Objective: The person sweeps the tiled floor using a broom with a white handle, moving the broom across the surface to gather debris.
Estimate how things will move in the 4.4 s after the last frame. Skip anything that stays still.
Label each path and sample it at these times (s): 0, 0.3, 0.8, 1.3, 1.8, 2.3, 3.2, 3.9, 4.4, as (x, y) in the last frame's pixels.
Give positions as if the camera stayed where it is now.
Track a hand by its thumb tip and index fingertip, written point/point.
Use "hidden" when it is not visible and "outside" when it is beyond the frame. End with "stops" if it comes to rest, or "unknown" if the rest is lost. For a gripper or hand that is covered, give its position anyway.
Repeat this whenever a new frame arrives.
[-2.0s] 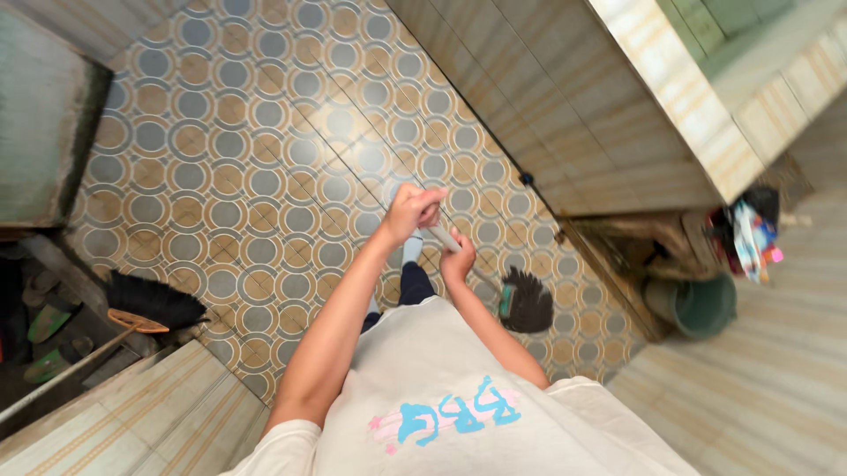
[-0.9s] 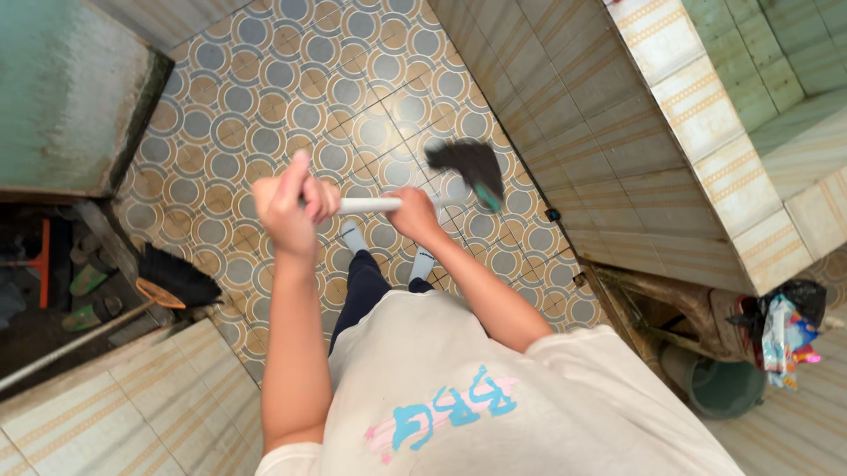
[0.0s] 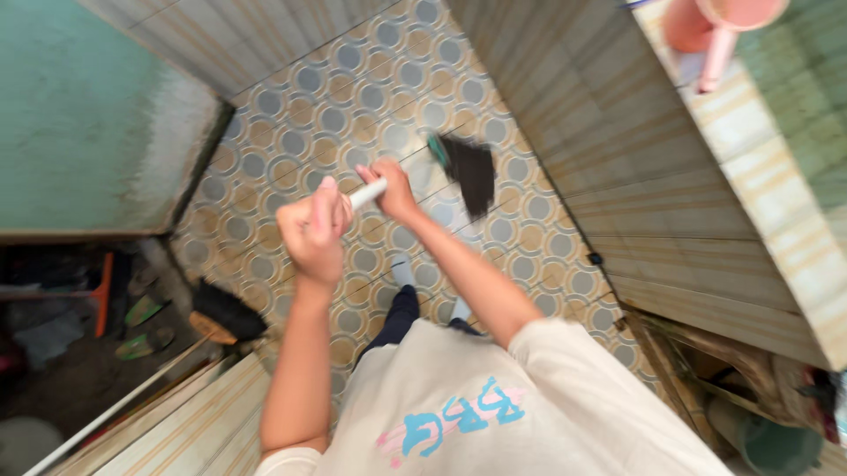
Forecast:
white-handled mop with dark strands and a green clamp: (409, 168) (360, 128) (429, 190) (491, 250) (442, 31) outside (445, 90) outside (336, 31)
left hand: (326, 184)/(333, 236) (303, 202)/(328, 242) (295, 87)/(289, 144) (449, 139)/(422, 166) outside/(353, 25) (376, 1)/(392, 44) outside outside/(129, 42) (226, 102)/(258, 129)
right hand: (359, 171)/(377, 183) (330, 169)/(351, 174) (386, 180)/(387, 180) (467, 212)/(467, 219) (397, 47)/(409, 64) (372, 36)/(396, 45) (414, 94)/(419, 112) (219, 63)/(248, 73) (316, 104)/(322, 105)

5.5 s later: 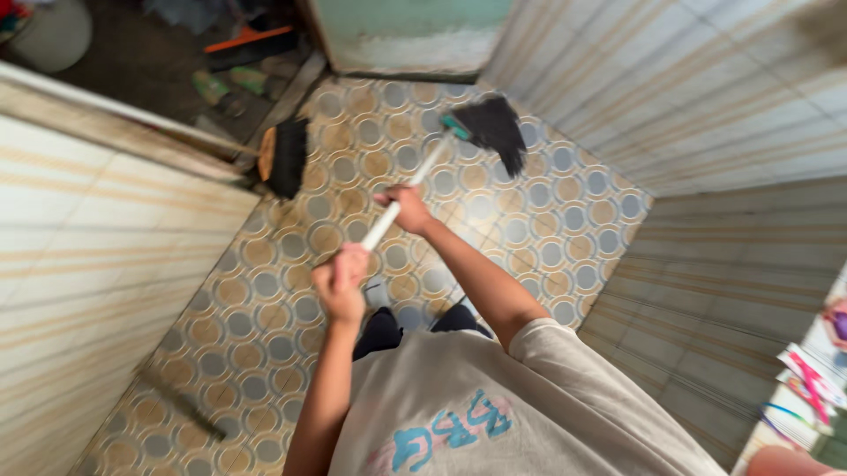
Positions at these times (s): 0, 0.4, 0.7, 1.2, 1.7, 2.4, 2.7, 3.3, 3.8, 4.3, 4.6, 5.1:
white-handled mop with dark strands and a green clamp: (423, 169) (296, 204) (371, 199) (572, 248) (547, 250) (261, 219) (318, 234) (577, 329) (517, 294) (255, 324) (227, 340) (333, 268)
left hand: (343, 254)/(355, 276) (143, 328)/(178, 361) (206, 285)/(221, 325) (481, 228)/(478, 256) (463, 251)/(455, 281) (151, 362)/(189, 388) (121, 362)/(145, 401) (508, 314)/(491, 341) (421, 313)/(408, 347) outside outside (142, 396)/(160, 418)
right hand: (377, 201)/(387, 206) (258, 261)/(263, 258) (316, 239)/(315, 235) (513, 241)/(513, 239) (499, 238)/(502, 247) (243, 263)/(258, 262) (271, 279)/(281, 274) (528, 305)/(532, 318) (467, 277)/(474, 289) (227, 356)/(241, 356) (202, 389)/(192, 383) (294, 306)/(288, 303)

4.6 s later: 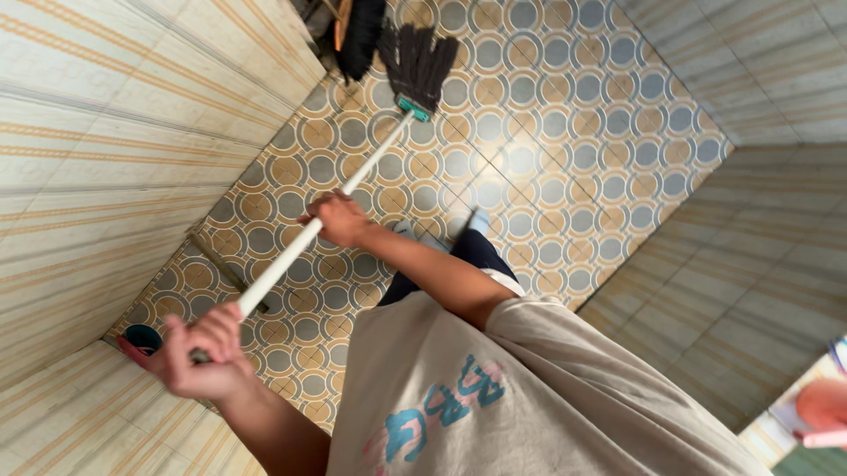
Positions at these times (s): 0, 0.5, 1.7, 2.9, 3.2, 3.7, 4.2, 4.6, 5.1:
white-handled mop with dark strands and a green clamp: (360, 176) (447, 137) (613, 28) (481, 266) (401, 369) (502, 284) (629, 46) (616, 88) (499, 307)
left hand: (160, 328)/(202, 362) (272, 217)/(289, 241) outside (551, 107)/(510, 133) (454, 307)/(421, 295) (549, 180)/(507, 176) outside outside (582, 242)/(551, 224)
right hand: (312, 231)/(301, 224) (390, 176)/(383, 172) (524, 40)/(529, 60) (469, 211)/(460, 211) (415, 323)/(407, 322) (496, 238)/(482, 241) (552, 17)/(548, 39) (563, 36)/(554, 55) (510, 271)/(496, 275)

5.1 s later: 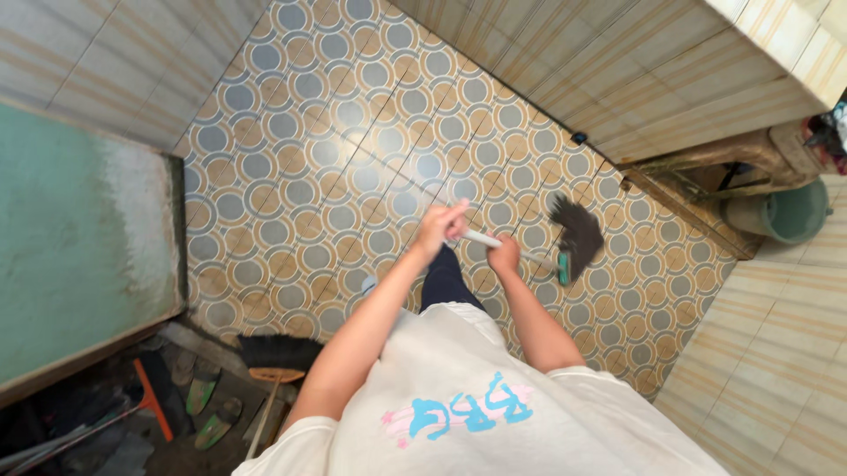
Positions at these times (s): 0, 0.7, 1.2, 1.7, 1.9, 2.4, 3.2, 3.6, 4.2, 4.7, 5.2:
white-handled mop with dark strands and a green clamp: (529, 257) (420, 39) (383, 21) (478, 116) (436, 79) outside (262, 27) (451, 76) (588, 196) (350, 152) (182, 211)
left hand: (460, 204)/(447, 234) (323, 53)/(350, 104) (280, 35)/(326, 93) (379, 32)/(374, 70) (324, 3)/(326, 47) (75, 30)/(136, 75) outside/(53, 121) outside/(272, 40) (524, 156)/(510, 189) (179, 206)/(214, 257) outside/(34, 419)
right hand: (486, 230)/(492, 242) (365, 94)/(372, 103) (335, 84)/(356, 93) (435, 127)/(442, 133) (403, 91)/(409, 105) (202, 60)/(215, 67) (210, 97)/(223, 103) (384, 94)/(384, 92) (535, 195)/(539, 205) (303, 186)/(310, 194) (159, 274)/(174, 266)

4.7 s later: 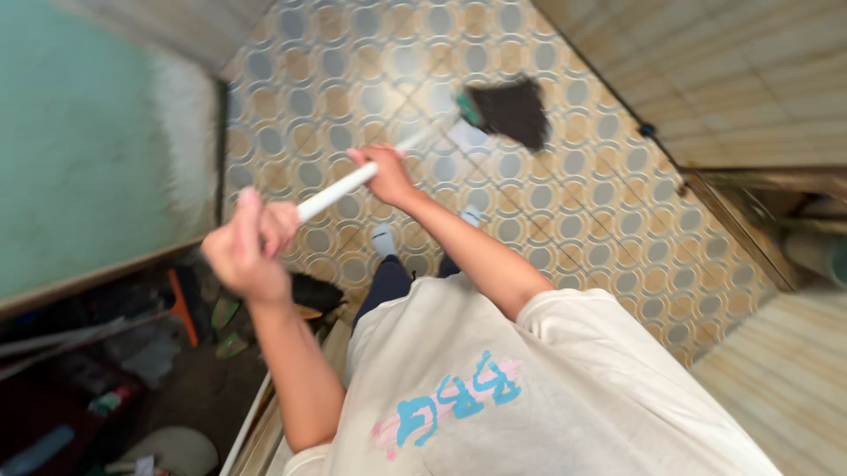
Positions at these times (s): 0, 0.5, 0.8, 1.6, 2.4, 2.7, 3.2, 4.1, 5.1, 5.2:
white-handled mop with dark strands and a green clamp: (412, 141) (233, 171) (317, 185) (632, 347) (313, 279) (239, 269) (403, 308) (562, 352) (306, 121) (317, 123)
left hand: (239, 200)/(267, 253) (22, 340)/(92, 362) (6, 267)/(61, 311) (583, 323)/(555, 343) (120, 441)/outside outside (155, 300)/(180, 346) (500, 302)/(475, 329) outside/(24, 214) outside/(19, 186)
right hand: (353, 158)/(359, 167) (205, 222)/(219, 215) (263, 218)/(262, 207) (580, 317)/(585, 321) (254, 288)/(272, 282) (183, 297)/(202, 292) (339, 291)/(337, 285) (516, 305)/(516, 309) (245, 150)/(249, 149) (257, 151)/(258, 147)

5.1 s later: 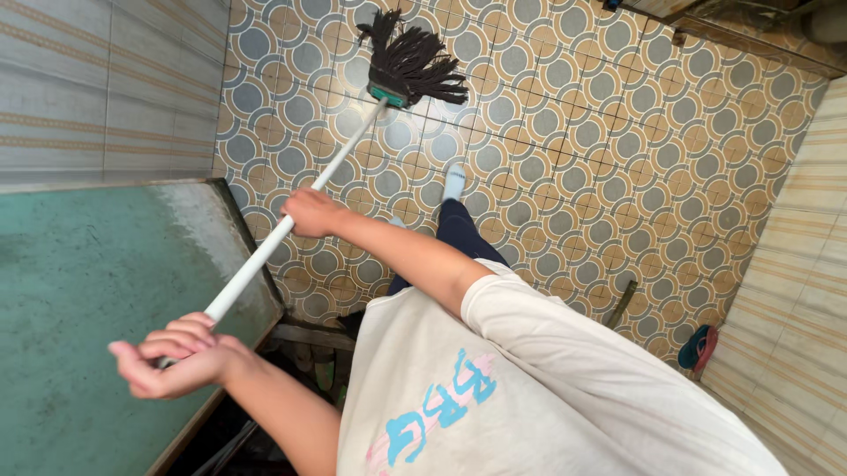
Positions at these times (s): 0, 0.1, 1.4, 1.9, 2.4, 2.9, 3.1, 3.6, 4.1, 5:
white-handled mop with dark strands and a green clamp: (328, 172) (336, 169) (675, 19) (522, 108) (556, 157) (700, 126) (681, 71) (640, 154) (585, 254) outside
left hand: (110, 357)/(176, 365) (95, 341)/(156, 346) outside outside (754, 58)/(701, 36) outside outside outside (689, 147)/(649, 134) outside
right hand: (288, 226)/(290, 224) (296, 222)/(295, 218) (592, 8)/(591, 22) (512, 86)/(514, 90) (557, 147)/(537, 148) (629, 73)/(620, 87) (603, 9)/(597, 23) (596, 93)/(606, 85) (556, 216)/(556, 217) outside

